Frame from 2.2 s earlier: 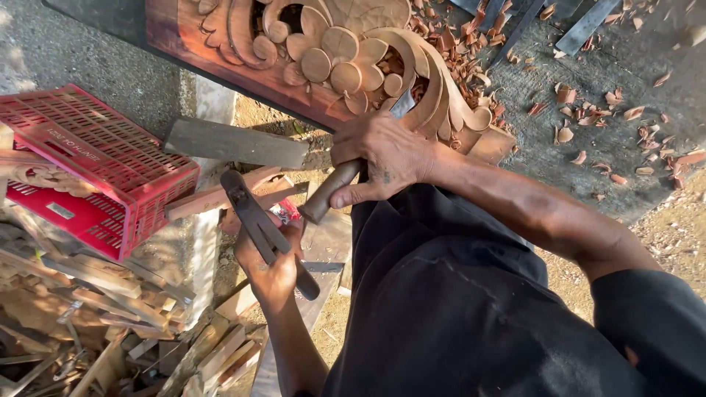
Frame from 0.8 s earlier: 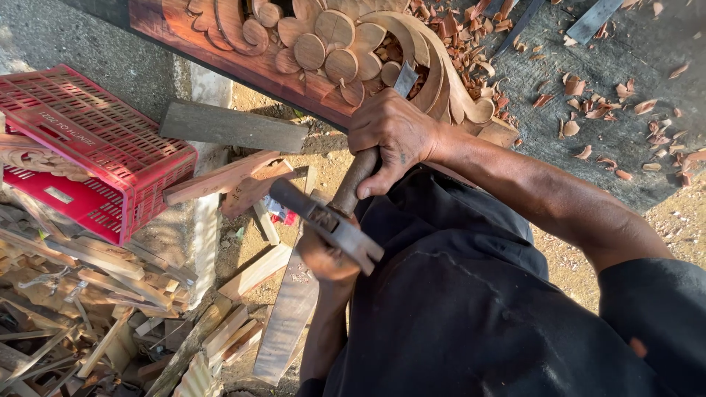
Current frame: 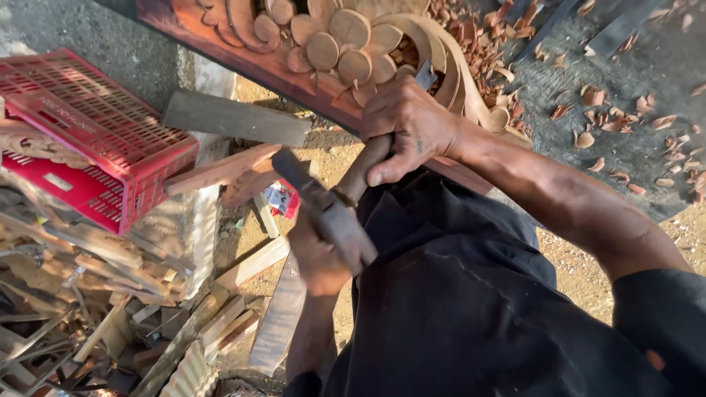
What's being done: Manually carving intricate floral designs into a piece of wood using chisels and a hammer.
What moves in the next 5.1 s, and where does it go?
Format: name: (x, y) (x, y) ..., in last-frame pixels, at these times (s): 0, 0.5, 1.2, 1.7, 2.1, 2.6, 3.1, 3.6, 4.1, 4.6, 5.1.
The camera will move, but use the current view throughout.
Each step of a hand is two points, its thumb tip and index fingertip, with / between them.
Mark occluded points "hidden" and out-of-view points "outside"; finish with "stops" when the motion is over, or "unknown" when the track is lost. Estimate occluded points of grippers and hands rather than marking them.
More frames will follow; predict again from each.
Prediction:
claw hammer: (329, 215) (341, 213) (306, 223) (344, 236) (328, 253) (347, 226) (326, 205) (291, 188) (259, 85) (245, 44) (463, 91)
wide chisel with wooden handle: (381, 143) (381, 139) (377, 146) (379, 149) (379, 150) (384, 150) (368, 133) (440, 186) (498, 74) (464, 15) (445, 58)
left hand: (329, 207)/(308, 213) (345, 218)/(334, 218) (337, 225)/(321, 229) (355, 226)/(338, 228) (364, 227)/(348, 223) (365, 232)/(348, 232) (330, 216)/(310, 213) (311, 195)/(300, 181) (264, 129)/(253, 120) (223, 98)/(213, 66) (350, 107)/outside
right hand: (370, 182)/(378, 145) (375, 180)/(387, 145) (365, 195)/(375, 153) (375, 199)/(375, 155) (378, 200)/(379, 155) (377, 188)/(380, 149) (357, 177)/(360, 138) (399, 228)/(420, 165) (460, 77)/(469, 70) (425, 23)/(437, 10) (402, 40)/outside

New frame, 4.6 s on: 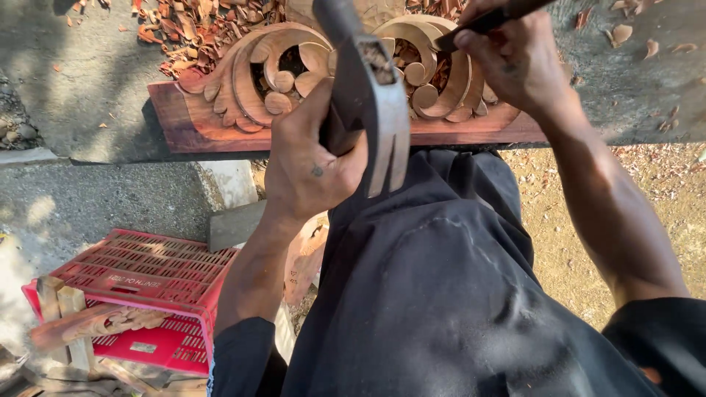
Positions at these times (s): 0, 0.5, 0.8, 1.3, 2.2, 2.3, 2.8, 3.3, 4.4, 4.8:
claw hammer: (367, 83) (566, 10) (542, 30) (501, 12) (302, 128) stops
wide chisel with wooden handle: (491, 20) (486, 56) (484, 75) (480, 104) (416, 162) (417, 159) (424, 145) (425, 141) (424, 132) (486, 169)
left hand: (364, 120)/(356, 100) (489, 58)/outside (538, 45)/outside (454, 39)/outside (407, 235)/(431, 159) (426, 200)/(429, 156) (453, 178)/(439, 135) (457, 171)/(441, 136) (445, 157)/(436, 120) (471, 232)/(488, 172)
right hand: (463, 38)/(467, 27) (452, 54)/(455, 13) (454, 57)/(447, 19) (444, 132)/(443, 114) (416, 185)/(423, 147) (416, 186)/(411, 150) (429, 167)/(426, 138) (433, 154)/(429, 131) (430, 146)/(429, 120) (481, 203)/(474, 167)

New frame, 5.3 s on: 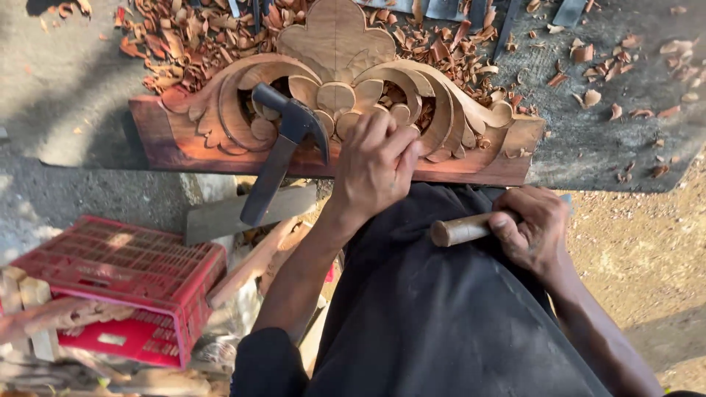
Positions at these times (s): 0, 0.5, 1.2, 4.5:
claw hammer: (287, 138) (269, 136) (289, 140) (443, 55)
wide chisel with wooden handle: (496, 221) (516, 85) outside outside
left hand: (420, 145)/(413, 141) (266, 106)/(252, 84) (293, 143)/(261, 124) (402, 84)/(417, 34)
right hand: (487, 217)/(500, 212) (510, 88)/(509, 85) outside (456, 68)/(453, 55)

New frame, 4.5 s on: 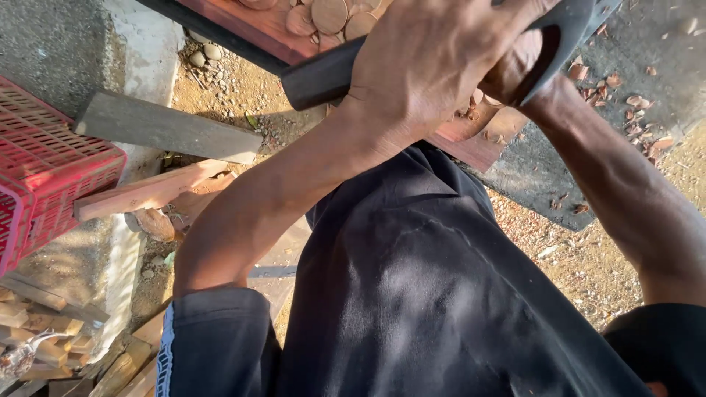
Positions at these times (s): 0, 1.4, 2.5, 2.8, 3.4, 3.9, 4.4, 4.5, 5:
claw hammer: (518, 28) (531, 19) (414, 36) (278, 34) (243, 17) outside outside outside outside
narrow chisel with wooden handle: hidden hidden (493, 88) (542, 86) (407, 77) (404, 38) outside outside (459, 13)
left hand: (498, 26)/outside (520, 43)/outside (396, 48)/outside (295, 55)/outside (256, 42)/outside (270, 11)/outside outside outside outside
right hand: (500, 58)/(504, 43) (492, 56)/(495, 35) (470, 99)/(469, 96) (506, 104)/(502, 99) (403, 101)/(459, 50) (392, 53)/(408, 8) outside outside (444, 6)/outside

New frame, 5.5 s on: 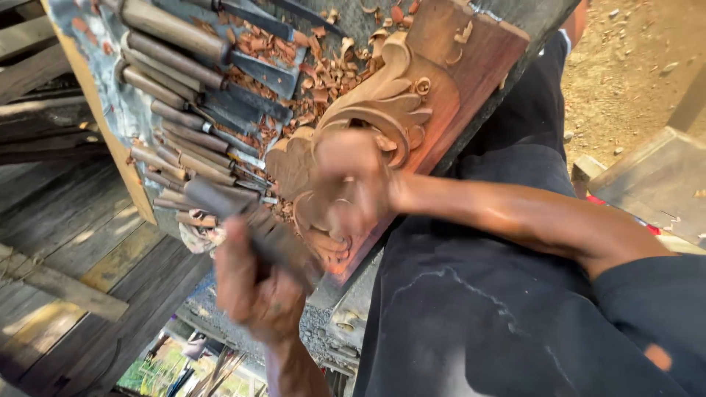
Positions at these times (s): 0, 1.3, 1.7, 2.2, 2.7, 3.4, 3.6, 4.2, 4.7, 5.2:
claw hammer: (259, 237) (284, 241) (330, 104) (341, 5) (326, 34) (302, 230) (296, 222) (283, 228) stops
narrow chisel with wooden handle: (331, 187) (384, 16) hidden hidden hidden (370, 253) (392, 247) (474, 252) (670, 174) (550, 198)
left hand: (285, 235)/(242, 214) (265, 260)/(212, 254) (206, 235)/(14, 243) (324, 29)/outside (264, 123)/outside (290, 250)/(248, 245) (295, 247)/(259, 242) (378, 174)/(342, 171) (482, 181)/(454, 160) (492, 239)/(460, 200)
right hand: (324, 236)/(317, 192) outside/(406, 62) outside/(411, 15) outside (338, 26)/outside (356, 292)/(381, 248) (384, 289)/(403, 243) (444, 270)/(473, 233) (591, 225)/(621, 167) (542, 218)/(540, 159)

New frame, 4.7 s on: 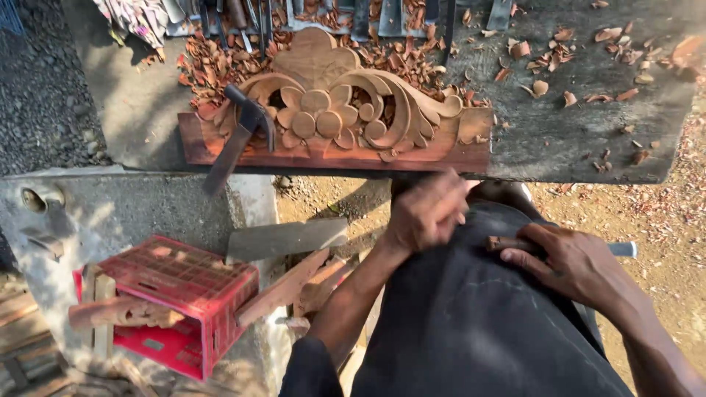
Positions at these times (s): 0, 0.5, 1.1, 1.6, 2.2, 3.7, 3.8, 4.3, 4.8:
narrow chisel with wooden handle: (552, 246) (515, 220) (265, 135) outside outside hidden hidden hidden hidden
left hand: (467, 202)/(468, 180) (467, 224)/(467, 195) (183, 115)/(210, 93) outside outside (441, 116)/(434, 65) (454, 134)/(454, 82) (444, 186)/(455, 174) (379, 134)/(376, 100)
right hand: (501, 255)/(522, 244) (494, 232)/(506, 210) (344, 171)/(353, 190) (468, 185)/(453, 185) (477, 268)/(460, 261) outside outside/(702, 170) (637, 189)/(601, 161) (592, 23)/(536, 27)

